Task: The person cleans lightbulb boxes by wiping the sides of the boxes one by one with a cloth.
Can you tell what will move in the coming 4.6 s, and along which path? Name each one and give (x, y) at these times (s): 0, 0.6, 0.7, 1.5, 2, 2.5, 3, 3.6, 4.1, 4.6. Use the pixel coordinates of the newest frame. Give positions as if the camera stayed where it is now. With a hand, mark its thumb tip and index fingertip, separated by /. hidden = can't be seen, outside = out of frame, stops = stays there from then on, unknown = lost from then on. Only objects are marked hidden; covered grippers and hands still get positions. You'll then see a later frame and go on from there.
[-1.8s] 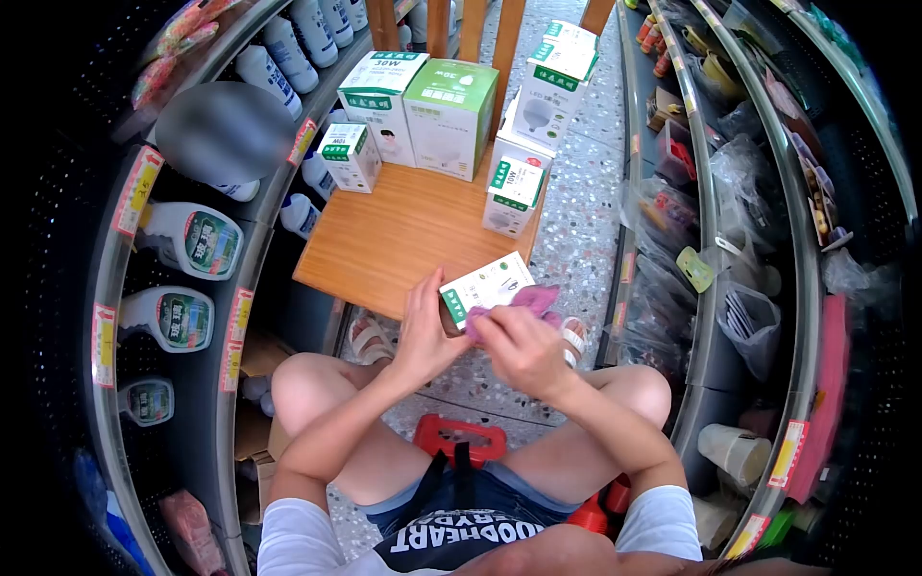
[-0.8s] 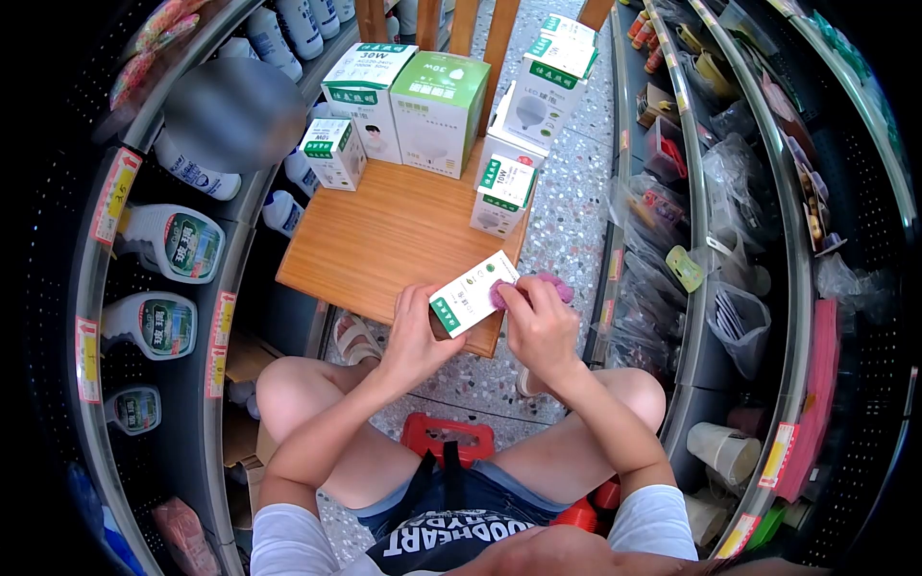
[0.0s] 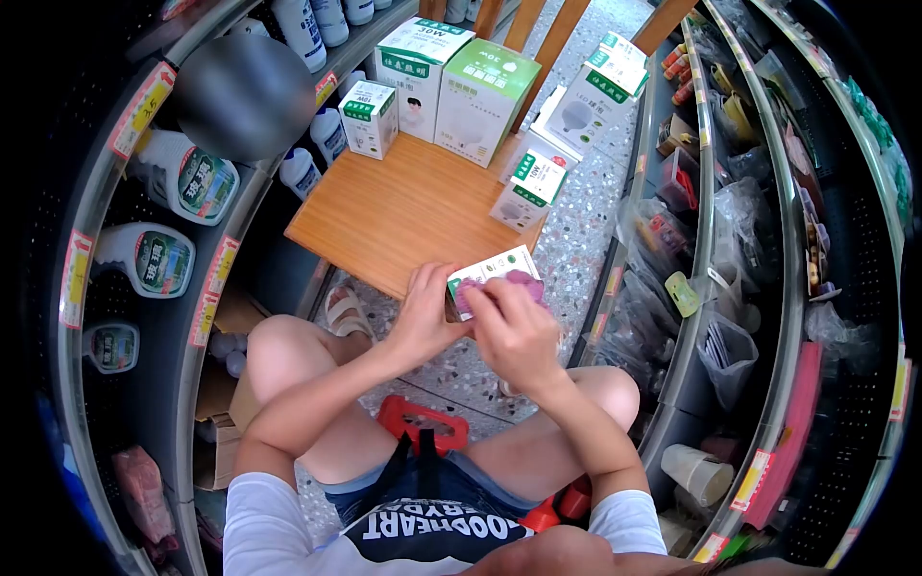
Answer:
small white and green lightbulb box: (493, 276) (489, 279) (487, 283) (493, 283) (494, 271) (483, 285) (481, 282) (489, 283) (516, 222) (535, 224)
purple cleaning cloth: (507, 289) (511, 276) (522, 274) (539, 261) (515, 268) (529, 251) (563, 286) (575, 285) (590, 273) (600, 265)
left hand: (467, 317)/(457, 266) (469, 318)/(458, 266) (470, 318)/(457, 266) (470, 318)/(457, 266) (466, 314)/(459, 265) (469, 318)/(457, 266) (466, 314)/(451, 268) (470, 320)/(463, 272) (490, 250)/(488, 135) (550, 232)/(524, 145)
right hand: (481, 315)/(471, 290) (484, 300)/(476, 277) (498, 293)/(490, 273) (545, 275)/(542, 254) (467, 292)/(463, 272) (530, 262)/(525, 246) (562, 281)/(556, 257) (575, 286)/(573, 267) (588, 273)/(591, 253) (601, 265)/(603, 245)

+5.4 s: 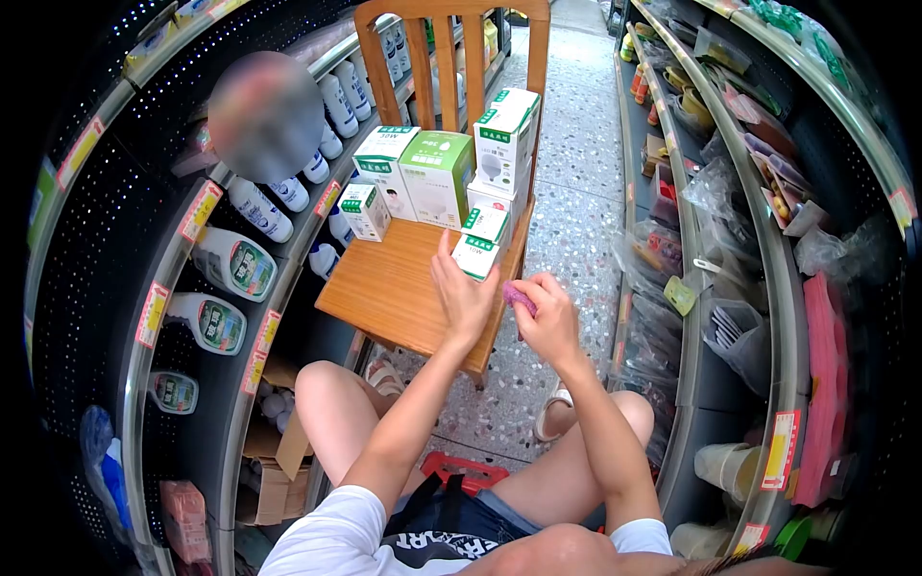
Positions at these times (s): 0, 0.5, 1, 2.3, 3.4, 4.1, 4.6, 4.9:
small white and green lightbulb box: (363, 212) (363, 212) (362, 207) (441, 328) (444, 334) stops
purple cleaning cloth: (517, 297) (503, 312) (467, 336) (465, 333) (476, 326) (453, 326) (460, 318) (464, 331)
left hand: (494, 267)/(443, 232) (501, 262)/(443, 229) (380, 214)/(327, 207) (442, 348)/(425, 308) (442, 358)/(423, 312) (445, 360)/(437, 318) (443, 361)/(430, 315) (442, 360)/(427, 315)
right hand: (517, 300)/(513, 285) (504, 315)/(500, 302) (464, 348)/(459, 338) (442, 365)/(427, 344) (476, 343)/(466, 325) (448, 347)/(435, 325) (466, 331)/(457, 311) (468, 344)/(459, 326)

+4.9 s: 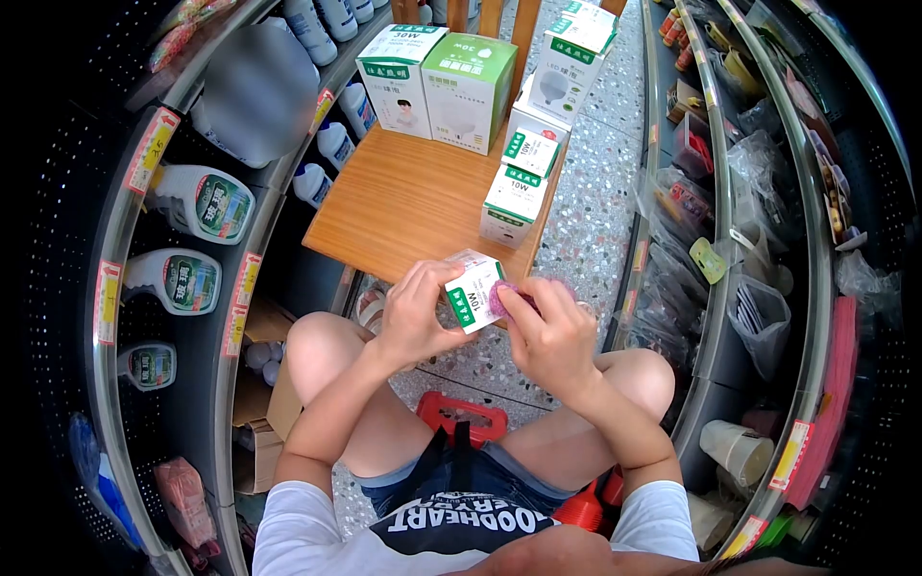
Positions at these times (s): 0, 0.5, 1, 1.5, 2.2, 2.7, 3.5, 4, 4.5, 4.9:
small white and green lightbulb box: (475, 291) (484, 287) (476, 285) (453, 282) (495, 291) (492, 295) (504, 292) (498, 298) (504, 301) (498, 295)
purple cleaning cloth: (511, 297) (516, 303) (514, 288) (535, 292) (515, 312) (535, 297) (525, 298) (530, 284) (572, 272) (523, 285)
left hand: (471, 322)/(460, 270) (477, 321)/(469, 270) (474, 316)/(459, 263) (439, 316)/(421, 254) (466, 328)/(452, 282) (467, 330)/(448, 285) (469, 333)/(467, 286) (466, 334)/(458, 286) (464, 335)/(457, 288) (468, 334)/(467, 288)
right hand: (515, 313)/(506, 291) (501, 332)/(490, 308) (502, 311)/(494, 285) (536, 304)/(533, 280) (481, 347)/(469, 323) (531, 318)/(520, 295) (490, 336)/(476, 312) (512, 310)/(503, 286) (577, 279)/(576, 261) (485, 316)/(475, 292)

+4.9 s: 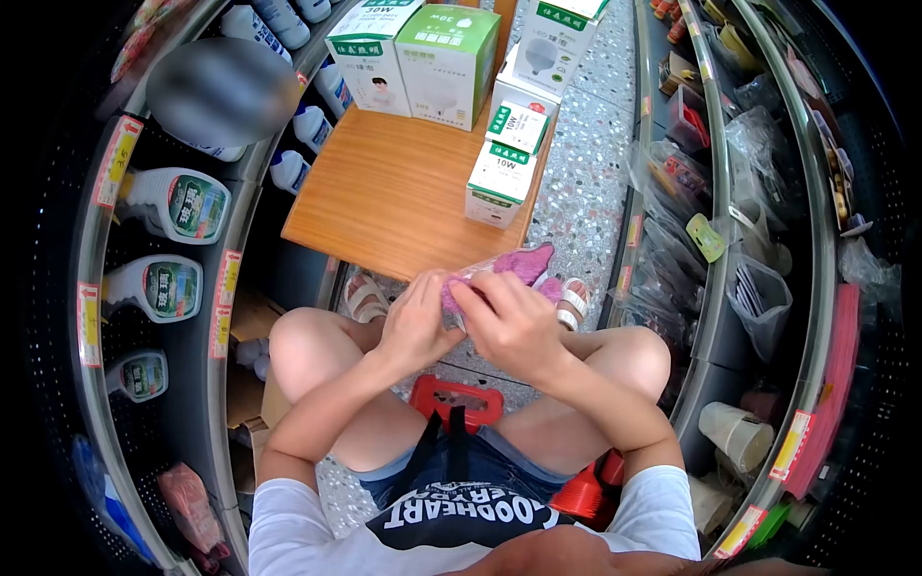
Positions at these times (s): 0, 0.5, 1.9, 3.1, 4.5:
purple cleaning cloth: (513, 272) (518, 258) (525, 280) (545, 260) (510, 258)
left hand: (457, 323)/(453, 276) (456, 322)/(443, 272) (461, 314)/(443, 252) (460, 316)/(442, 245) (466, 318)/(441, 265)
right hand: (473, 307)/(461, 283) (502, 279)/(495, 258) (512, 303)/(504, 280) (553, 271)/(547, 250) (518, 273)/(511, 252)

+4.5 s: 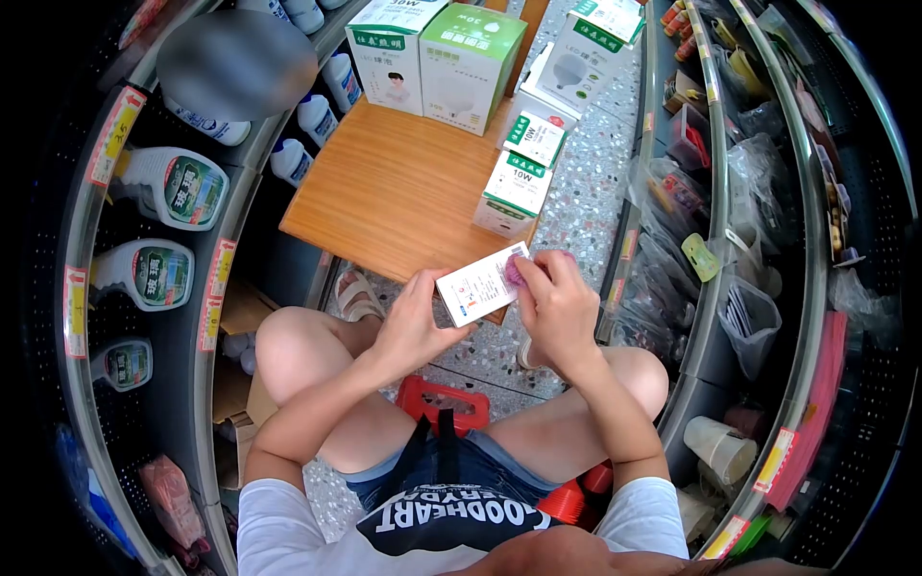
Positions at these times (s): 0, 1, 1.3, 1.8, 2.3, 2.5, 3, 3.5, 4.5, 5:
purple cleaning cloth: (519, 269) (515, 272) (521, 268) (575, 264) (555, 274) (554, 276) (499, 318) (540, 284) (512, 296) (532, 272)
left hand: (469, 325)/(448, 271) (472, 330)/(459, 278) (476, 333)/(458, 277) (454, 315)/(441, 263) (466, 339)/(468, 294) (475, 346)/(456, 274) (469, 335)/(456, 272) stops
right hand: (526, 284)/(521, 263) (479, 305)/(472, 284) (512, 289)/(509, 270) (583, 276)/(580, 257) (560, 287)/(557, 266) (558, 289)/(557, 265) (489, 348)/(473, 328) (540, 303)/(532, 281) (477, 334)/(464, 313) (534, 286)/(525, 265)

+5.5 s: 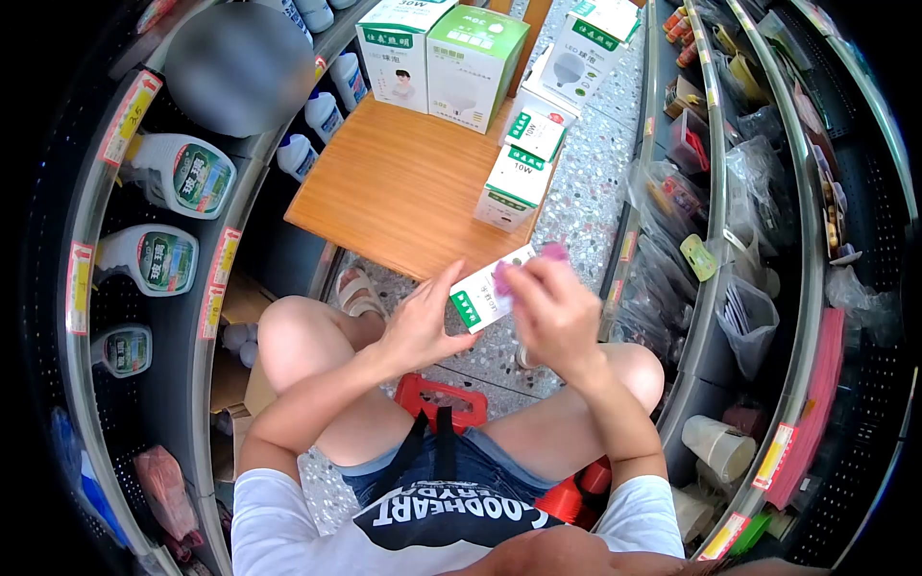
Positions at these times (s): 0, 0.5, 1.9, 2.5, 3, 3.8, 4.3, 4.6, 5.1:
purple cleaning cloth: (524, 269) (515, 262) (543, 277) (512, 291) (539, 279) (526, 292) (533, 279) (555, 272) (528, 280)
left hand: (471, 334)/(459, 258) (472, 332)/(448, 248) (468, 327)/(448, 247) (462, 315)/(453, 262) (472, 318)/(453, 261) (471, 317)/(468, 267) (477, 322)/(465, 268) (478, 322)/(469, 267) (476, 321)/(475, 270)
right hand: (519, 294)/(510, 270) (486, 295)/(478, 277) (541, 295)/(539, 272) (480, 325)/(469, 300) (537, 299)/(529, 274) (483, 330)/(472, 308) (529, 300)/(523, 277) (562, 284)/(558, 262) (497, 313)/(487, 289)

